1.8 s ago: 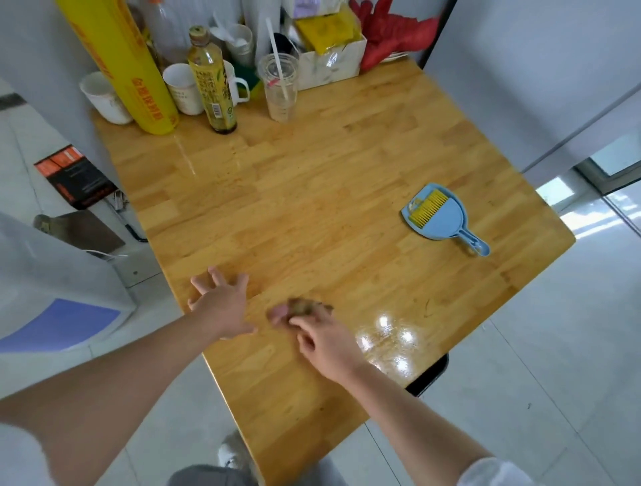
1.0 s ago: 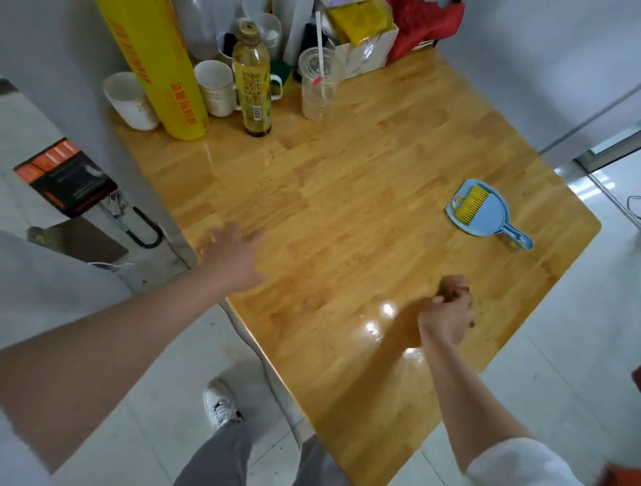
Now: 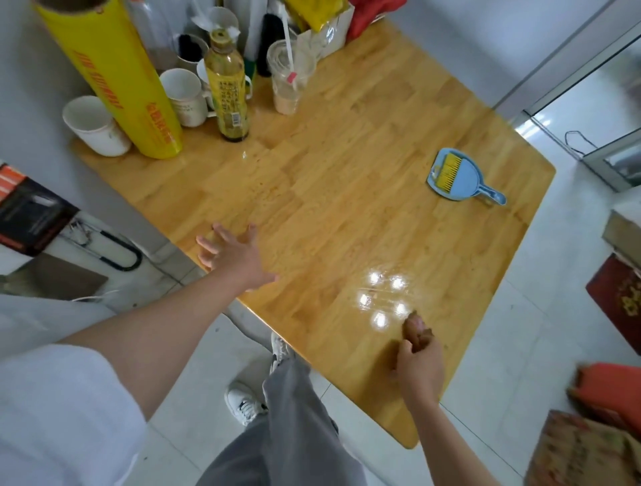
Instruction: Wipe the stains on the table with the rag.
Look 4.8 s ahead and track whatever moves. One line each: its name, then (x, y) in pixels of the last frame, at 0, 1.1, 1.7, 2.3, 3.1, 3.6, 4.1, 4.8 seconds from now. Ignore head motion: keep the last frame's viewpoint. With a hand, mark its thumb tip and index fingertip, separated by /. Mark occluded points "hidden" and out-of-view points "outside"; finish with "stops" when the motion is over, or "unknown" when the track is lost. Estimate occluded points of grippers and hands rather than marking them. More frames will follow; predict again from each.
brownish-pink rag: (417, 331) (422, 218) (375, 178) (286, 181) (335, 122) (325, 120) (342, 128) (364, 138)
clear plastic cup with straw: (289, 77) (289, 77) (289, 77) (289, 77) (289, 77) (291, 70) (304, 95) (308, 61)
left hand: (280, 276)/(249, 223) (274, 213)/(239, 163) (275, 209)/(231, 159) (275, 211)/(237, 160) (308, 132)/(278, 98) (312, 78)/(275, 63) (318, 113)/(288, 81) (314, 106)/(284, 74)
right hand: (407, 345)/(411, 339) (412, 227)/(416, 221) (366, 190)/(371, 182) (290, 200)/(281, 190) (338, 138)/(331, 126) (335, 130)/(327, 125) (315, 130)/(315, 129) (364, 149)/(361, 136)

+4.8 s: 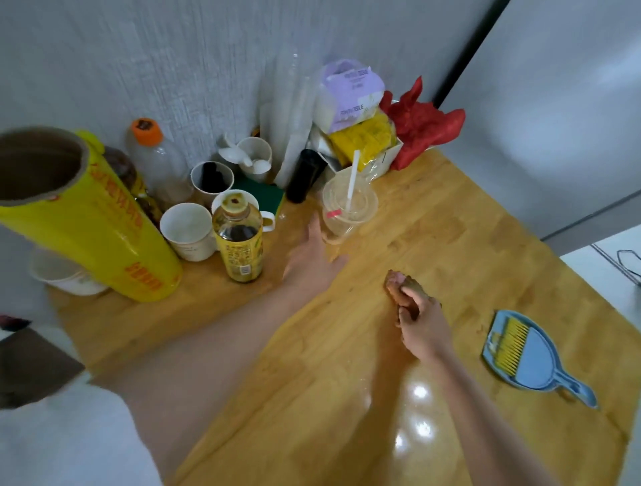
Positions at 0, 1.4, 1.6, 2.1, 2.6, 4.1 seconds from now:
brownish-pink rag: (404, 290) (374, 288) (363, 322) (201, 386) (217, 436) outside
tea bottle with yellow label and gold cap: (239, 240) (260, 235) (296, 218) (294, 226) stops
left hand: (346, 255)/(316, 213) (281, 254)/(242, 212) (311, 240)/(280, 201) (189, 357)/(210, 315) (197, 376)/(214, 322) (199, 375)/(211, 322)
right hand: (403, 305)/(400, 285) (380, 307)/(361, 286) (370, 345)/(357, 328) (209, 425)/(192, 404) (218, 478)/(212, 444) outside

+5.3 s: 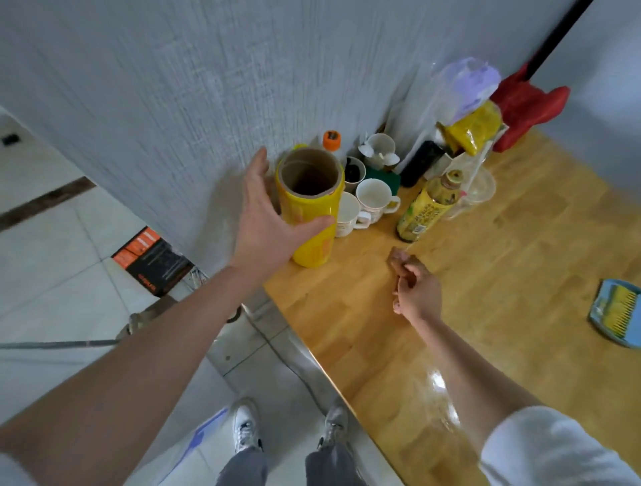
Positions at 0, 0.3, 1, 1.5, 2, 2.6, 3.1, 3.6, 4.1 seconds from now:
brownish-pink rag: (404, 265) (348, 277) (297, 307) (318, 328) (438, 292) (544, 375) (568, 479) outside outside
yellow cling film roll: (311, 208) (310, 211) (307, 191) (320, 224) (309, 219) stops
left hand: (330, 220)/(264, 154) (336, 215)/(285, 159) (320, 203)/(264, 136) (343, 239)/(299, 175) (346, 227)/(308, 172) (362, 352)/(366, 319) (366, 369)/(372, 333) (396, 417)/(397, 361) (398, 418)/(395, 366)
right hand: (404, 279)/(402, 265) (356, 294)/(345, 282) (307, 325)/(295, 318) (328, 353)/(317, 337) (424, 306)/(433, 296) (523, 387)/(534, 377) outside/(559, 477) outside outside

